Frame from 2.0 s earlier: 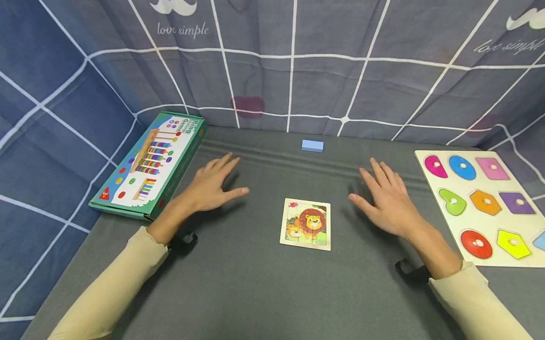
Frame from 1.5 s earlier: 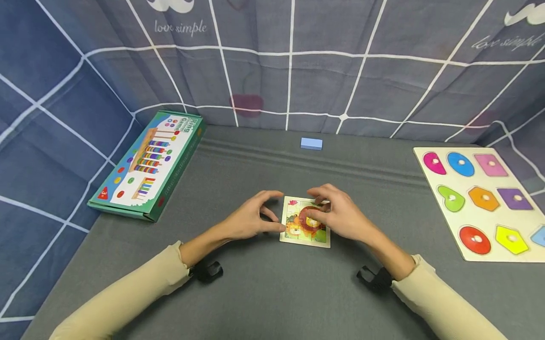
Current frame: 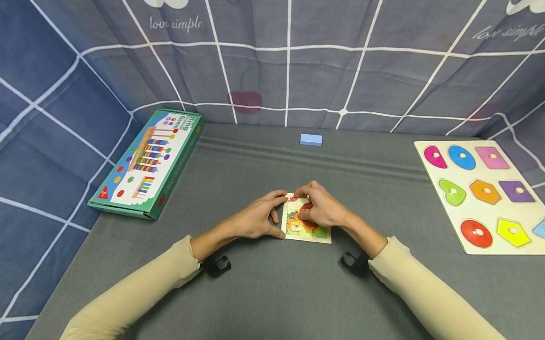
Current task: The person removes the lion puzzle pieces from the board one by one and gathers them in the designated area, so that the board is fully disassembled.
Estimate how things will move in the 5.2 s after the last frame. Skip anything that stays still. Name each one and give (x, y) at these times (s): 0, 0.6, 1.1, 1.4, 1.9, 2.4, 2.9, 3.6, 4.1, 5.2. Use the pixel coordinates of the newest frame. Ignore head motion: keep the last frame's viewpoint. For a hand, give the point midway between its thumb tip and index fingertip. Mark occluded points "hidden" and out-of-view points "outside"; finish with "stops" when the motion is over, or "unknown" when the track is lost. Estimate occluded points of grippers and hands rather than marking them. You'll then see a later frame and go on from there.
white jigsaw corner piece with pink mark: (293, 201) (294, 200) (295, 199) (295, 199) (297, 199) (316, 203) (344, 210) (356, 210) (356, 210) hidden
right hand: (295, 207) (293, 205) (293, 203) (292, 202) (295, 203) (315, 206) (345, 212) (356, 212) (356, 211) (313, 211)

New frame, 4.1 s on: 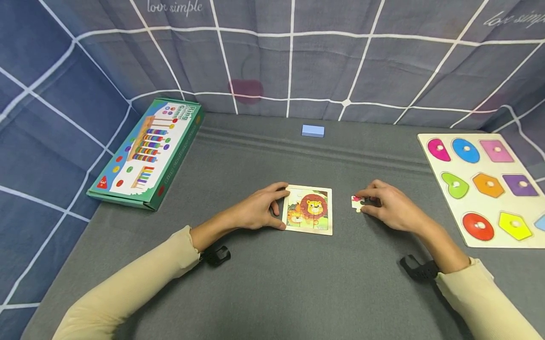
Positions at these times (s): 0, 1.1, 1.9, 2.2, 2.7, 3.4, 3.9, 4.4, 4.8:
right hand: (358, 204) (314, 204) (299, 204) (299, 204) (300, 203) (300, 200) stops

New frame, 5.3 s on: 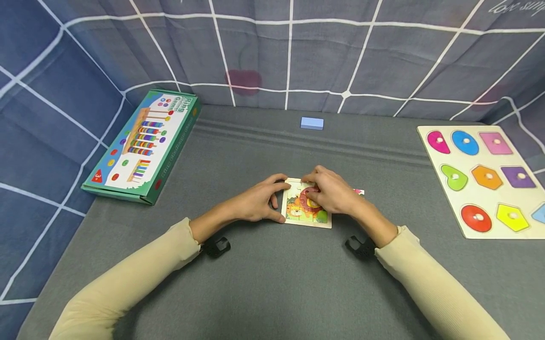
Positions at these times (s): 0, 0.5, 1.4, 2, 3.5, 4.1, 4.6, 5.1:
jigsaw edge piece with red mane arc: (308, 187) (311, 183) (342, 188) (377, 198) (379, 198) stops
right hand: (303, 188) (304, 180) (337, 189) (375, 199) (375, 199) (329, 202) (314, 200) (314, 200)

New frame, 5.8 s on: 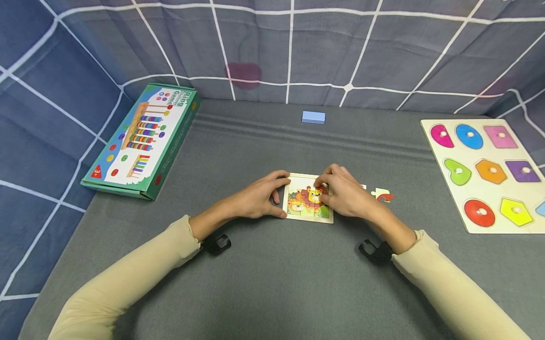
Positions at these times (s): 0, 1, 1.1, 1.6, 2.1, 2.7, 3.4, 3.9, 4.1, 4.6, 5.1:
jigsaw corner piece with lion ear and mane: (323, 187) (321, 185) (321, 185) (322, 185) (323, 185) (324, 184) (364, 183) (398, 195) (408, 199) stops
right hand: (316, 193) (317, 187) (317, 187) (319, 184) (318, 183) (318, 183) (364, 183) (398, 196) (407, 200) stops

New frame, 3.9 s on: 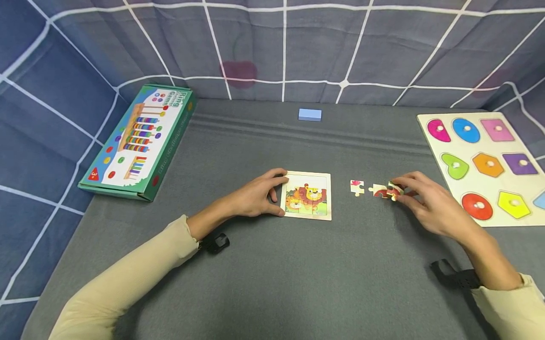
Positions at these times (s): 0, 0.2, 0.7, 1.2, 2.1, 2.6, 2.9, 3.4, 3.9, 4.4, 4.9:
jigsaw corner piece with lion ear and mane: (394, 191) (404, 195) stops
right hand: (394, 192) (404, 196) (406, 198) (405, 198) (402, 197) (391, 194) (351, 188) (296, 191) stops

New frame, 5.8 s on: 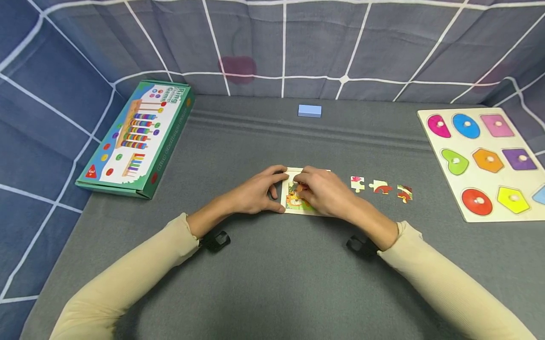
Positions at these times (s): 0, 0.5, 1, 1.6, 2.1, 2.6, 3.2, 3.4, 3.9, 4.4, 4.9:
green and orange jigsaw edge piece: (295, 187) (308, 190) (337, 200) (360, 200) (361, 203) (361, 203) (357, 199) hidden hidden hidden hidden
right hand: (295, 190) (307, 193) (337, 201) (360, 204) (360, 205) (360, 206) (340, 201) (324, 198) (301, 194) stops

